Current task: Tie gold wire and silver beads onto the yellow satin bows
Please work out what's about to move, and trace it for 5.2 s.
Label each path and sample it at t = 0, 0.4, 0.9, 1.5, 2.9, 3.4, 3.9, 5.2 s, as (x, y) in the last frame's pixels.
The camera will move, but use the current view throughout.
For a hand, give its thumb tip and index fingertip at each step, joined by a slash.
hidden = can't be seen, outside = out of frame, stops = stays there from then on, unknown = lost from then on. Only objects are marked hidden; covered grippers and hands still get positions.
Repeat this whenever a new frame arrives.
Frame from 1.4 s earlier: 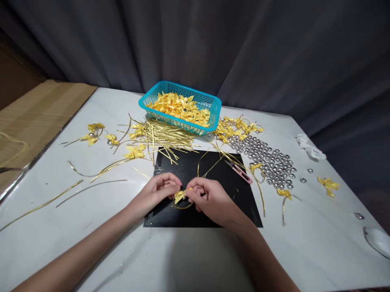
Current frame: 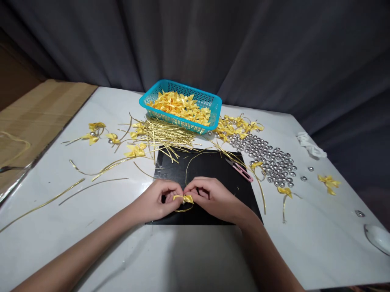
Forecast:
yellow satin bow with silver bead and gold loop: (186, 199) (186, 197) (180, 182) (174, 172) (174, 172) (176, 174) (183, 184) (184, 185)
thin gold thread: (189, 163) (200, 169) (209, 194) (208, 204) (225, 183) (239, 190) (210, 210) (191, 196)
left hand: (183, 200)/(178, 206) (181, 200)/(177, 206) (179, 185)/(174, 191) (170, 174)/(169, 177) (173, 174)/(170, 179) (175, 176)/(173, 181) (181, 185)/(179, 194) (181, 187)/(177, 195)
right hand: (190, 194)/(185, 199) (193, 183)/(197, 195) (237, 206)/(241, 212) (248, 243)/(238, 236) (284, 206)/(279, 207) (360, 210)/(344, 215) (225, 202)/(232, 226) (188, 204)/(201, 217)

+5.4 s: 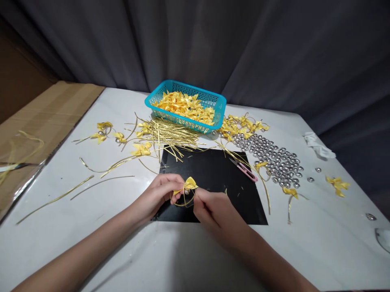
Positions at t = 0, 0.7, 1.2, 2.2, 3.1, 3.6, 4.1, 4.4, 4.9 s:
right hand: (193, 201)/(206, 214) (196, 202)/(207, 217) (197, 184)/(192, 187) (200, 190)/(199, 199) (201, 190)/(196, 199) (199, 191)/(193, 199) (203, 192)/(193, 194) stops

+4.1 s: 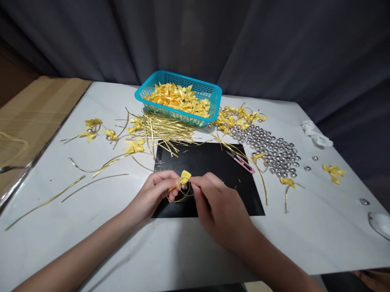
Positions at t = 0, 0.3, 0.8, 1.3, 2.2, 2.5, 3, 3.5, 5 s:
thin gold thread: (191, 185) (190, 184) (189, 185) (190, 186) (194, 187) (193, 189) (193, 191) (193, 191) (200, 195)
left hand: (182, 181)/(179, 191) (182, 178)/(179, 190) (183, 180)/(180, 191) (183, 179)/(179, 191) (182, 181)/(177, 196) (184, 184)/(177, 197) stops

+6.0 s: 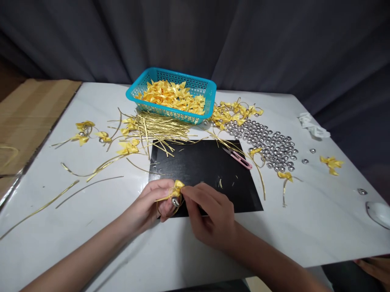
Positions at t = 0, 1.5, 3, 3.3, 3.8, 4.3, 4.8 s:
yellow satin bow with silver bead and gold loop: (177, 190) (180, 190) (180, 188) (179, 188) (177, 185) (179, 187) (176, 181)
thin gold thread: (183, 193) (184, 194) (189, 195) (186, 194) (185, 191) (185, 192) (183, 185)
left hand: (178, 188)/(169, 204) (181, 190)/(175, 205) (177, 187)/(174, 202) (178, 189)/(173, 204) (175, 185)/(172, 199) (177, 189)/(173, 202) (175, 183)/(171, 194)
right hand: (189, 200)/(178, 197) (187, 199)/(174, 194) (186, 193)/(178, 199) (186, 193)/(176, 199) (183, 192)/(179, 193) (185, 193)/(179, 199) (187, 183)/(184, 180)

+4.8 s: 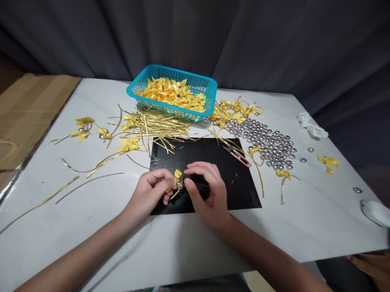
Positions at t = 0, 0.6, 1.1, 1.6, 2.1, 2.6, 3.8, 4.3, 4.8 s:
thin gold thread: (184, 181) (183, 182) (186, 179) (183, 173) (183, 177) (189, 170) (222, 165) (227, 171) (233, 180)
left hand: (176, 179)/(172, 190) (181, 185)/(172, 194) (176, 177)/(172, 185) (171, 171)/(169, 181) (174, 174)/(171, 185) (174, 176)/(172, 187) (175, 179)/(173, 185) (179, 180)/(174, 186) (182, 178)/(179, 187)
right hand: (188, 179)/(185, 176) (187, 179)/(184, 184) (183, 182)/(190, 181) (189, 176)/(186, 181) (182, 177)/(181, 180) (201, 167)/(200, 171) (298, 124)/(302, 136) unknown

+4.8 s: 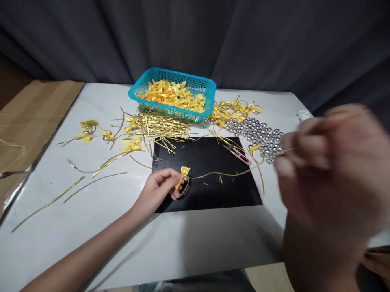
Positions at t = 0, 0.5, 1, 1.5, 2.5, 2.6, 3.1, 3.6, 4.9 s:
thin gold thread: (232, 174) (197, 186) (193, 182) (192, 181) stops
right hand: (294, 127)/(291, 140) (201, 178)/(199, 182) (194, 182)/(192, 191) (192, 182)/(190, 190) (186, 179)/(187, 185) stops

